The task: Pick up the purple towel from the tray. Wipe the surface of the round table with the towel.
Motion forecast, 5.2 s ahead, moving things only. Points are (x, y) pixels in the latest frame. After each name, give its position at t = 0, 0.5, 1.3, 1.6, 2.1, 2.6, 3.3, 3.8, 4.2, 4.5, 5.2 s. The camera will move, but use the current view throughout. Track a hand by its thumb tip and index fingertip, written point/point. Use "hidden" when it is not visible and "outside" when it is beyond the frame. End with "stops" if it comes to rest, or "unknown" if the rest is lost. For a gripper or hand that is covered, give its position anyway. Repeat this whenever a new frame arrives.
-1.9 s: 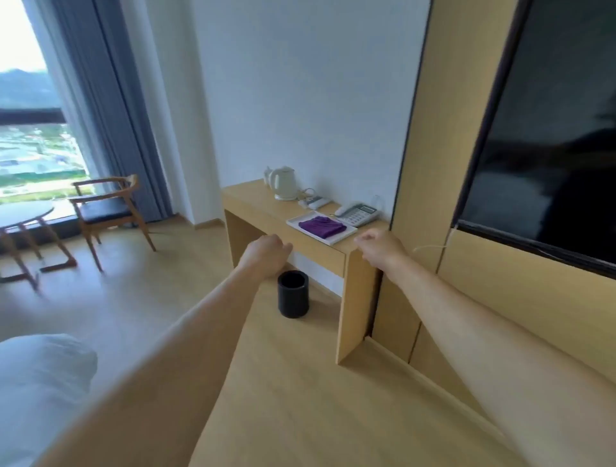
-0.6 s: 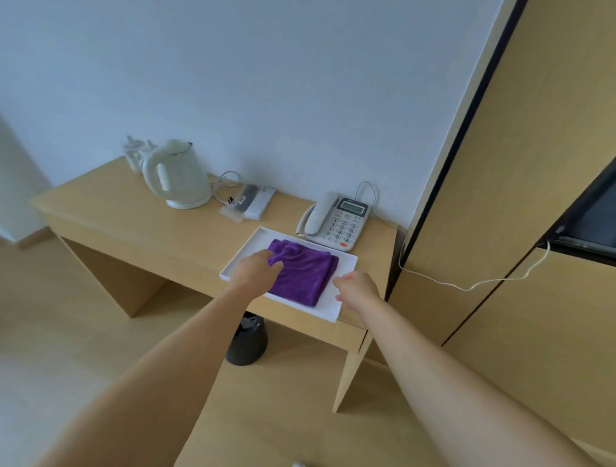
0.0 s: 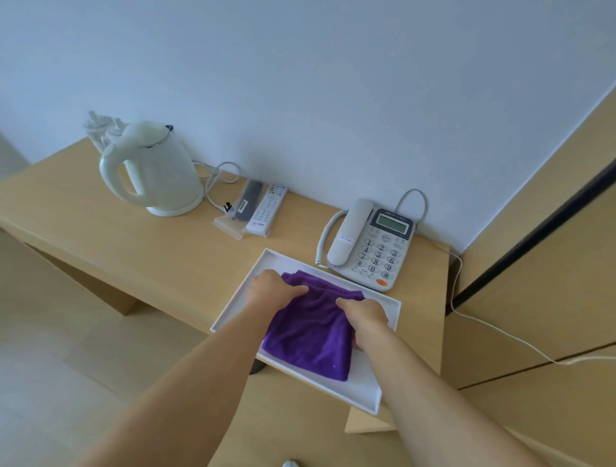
purple towel: (313, 325) (293, 289) outside outside outside outside outside outside outside outside outside
left hand: (307, 288)/(277, 289) (281, 269)/(283, 261) outside outside unknown
right hand: (334, 302)/(340, 310) (311, 266)/(311, 263) outside outside outside outside outside outside outside outside outside

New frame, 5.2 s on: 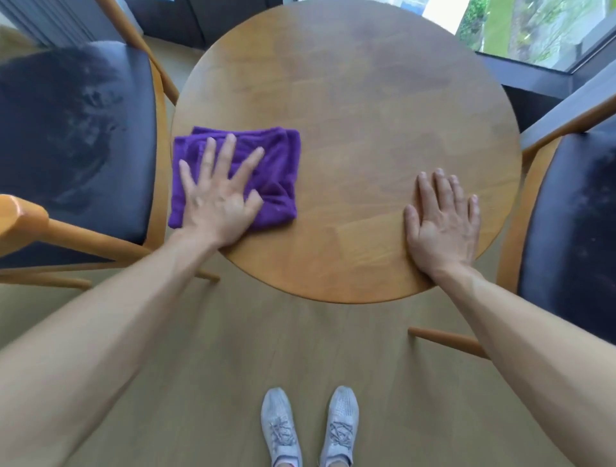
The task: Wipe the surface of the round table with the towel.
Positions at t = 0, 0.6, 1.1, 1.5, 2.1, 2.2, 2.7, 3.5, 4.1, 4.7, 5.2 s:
purple towel: (237, 177) (230, 175) (287, 158) (220, 131) (268, 98) (314, 99) (285, 70) (308, 59) (363, 33) (431, 50) (470, 85)
left hand: (253, 196)/(255, 154) (252, 191)/(250, 157) (310, 172)/(315, 140) (254, 132)/(239, 102) (300, 105)/(283, 75) (337, 114)/(336, 82) (316, 78)/(302, 48) (315, 77)/(333, 52) (307, 17)/outside (310, 39)/(305, 16) (378, 59)/(375, 30)
right hand: (412, 206)/(426, 175) (374, 191)/(383, 161) (375, 193)/(386, 162) (369, 184)/(383, 161) (349, 114)/(354, 87) (362, 101)/(367, 76) (349, 81)/(363, 65) (356, 61)/(372, 46) (342, 19)/outside (402, 36)/(430, 17) (441, 64)/(477, 51)

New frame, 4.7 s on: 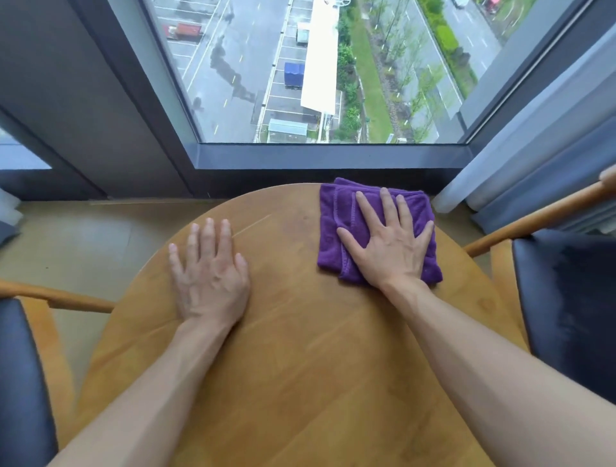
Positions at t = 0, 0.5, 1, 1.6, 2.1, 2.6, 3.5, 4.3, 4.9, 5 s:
purple towel: (377, 232) (433, 263) (440, 275) (376, 366) (464, 403) outside outside outside outside outside
left hand: (236, 253)/(221, 222) (323, 250)/(308, 216) (319, 248)/(305, 217) (335, 265)/(335, 241) (372, 311)/(351, 277) (395, 354)/(383, 332) outside outside outside/(264, 438) outside/(257, 426)
right hand: (342, 227)/(362, 193) (395, 248)/(423, 219) (405, 272)/(422, 235) (324, 380)/(339, 322) (419, 407)/(436, 350) outside/(410, 418) outside outside outside/(388, 420) outside/(336, 443)

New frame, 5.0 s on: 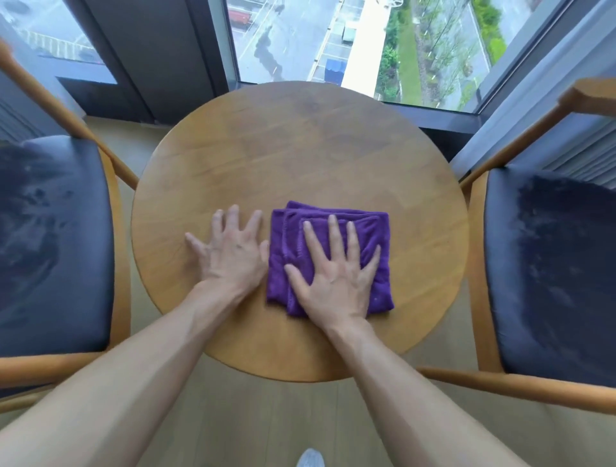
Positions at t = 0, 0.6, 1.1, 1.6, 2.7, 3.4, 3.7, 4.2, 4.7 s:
purple towel: (330, 258) (325, 220) (213, 192) (247, 155) (301, 106) (283, 190) (181, 210) (186, 260) (289, 321)
left hand: (264, 240)/(257, 212) (352, 220)/(348, 190) (252, 193)/(234, 170) (262, 165)/(264, 149) (319, 119)/(326, 101) (296, 212)/(300, 185) (211, 222)/(186, 205) (192, 290)/(195, 252) (335, 359)/(325, 310)
right hand: (290, 265)/(310, 224) (369, 201)/(375, 169) (380, 226)/(393, 198) (355, 200)/(366, 176) (343, 165)/(364, 148) (326, 181)/(330, 159) (280, 189)/(279, 163) (271, 224)/(275, 197) (340, 289)/(334, 259)

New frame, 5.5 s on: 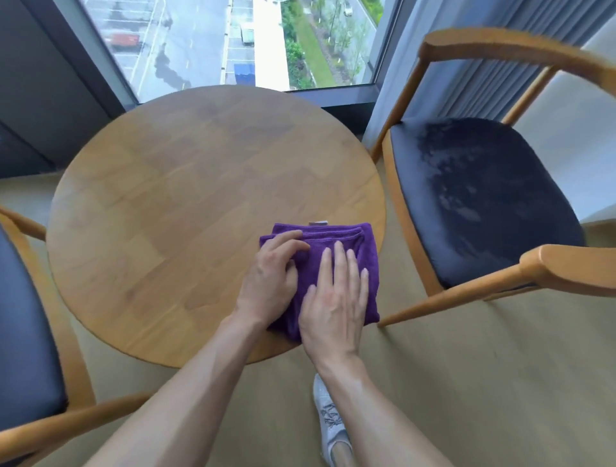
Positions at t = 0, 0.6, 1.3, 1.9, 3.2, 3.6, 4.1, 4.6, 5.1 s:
purple towel: (321, 277) (353, 241) (365, 176) (332, 130) (182, 115) (186, 115) (141, 131) (93, 191) (87, 238)
left hand: (284, 266)/(305, 250) (302, 240)/(289, 228) (317, 229)/(314, 212) (299, 157)/(290, 147) (222, 135)/(230, 123) (180, 85)/(182, 85) (137, 117)/(135, 137) (88, 181)/(80, 200) (77, 226)/(75, 257)
right hand: (314, 287)/(333, 250) (359, 236)/(389, 252) (373, 164)/(389, 179) (331, 115)/(346, 127) (170, 101)/(192, 100) (173, 100)/(188, 69) (180, 101)/(184, 95) (157, 135)/(155, 127) (144, 198)/(139, 171)

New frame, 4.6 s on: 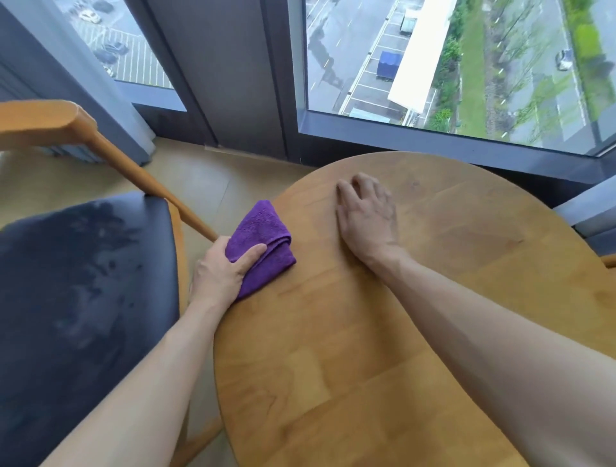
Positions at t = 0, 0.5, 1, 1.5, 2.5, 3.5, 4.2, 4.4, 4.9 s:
purple towel: (260, 247) (241, 308) (247, 421) outside outside outside outside (612, 327) (565, 251)
left hand: (261, 241)/(244, 248) (238, 299)/(222, 318) (242, 408)/(211, 401) outside outside outside outside (540, 353)/(518, 336) (459, 224)/(452, 198)
right hand: (343, 203)/(342, 188) (309, 284)/(313, 246) (300, 373)/(294, 328) (326, 446)/(314, 398) outside outside outside (605, 289)/outside (550, 219)/(561, 202)

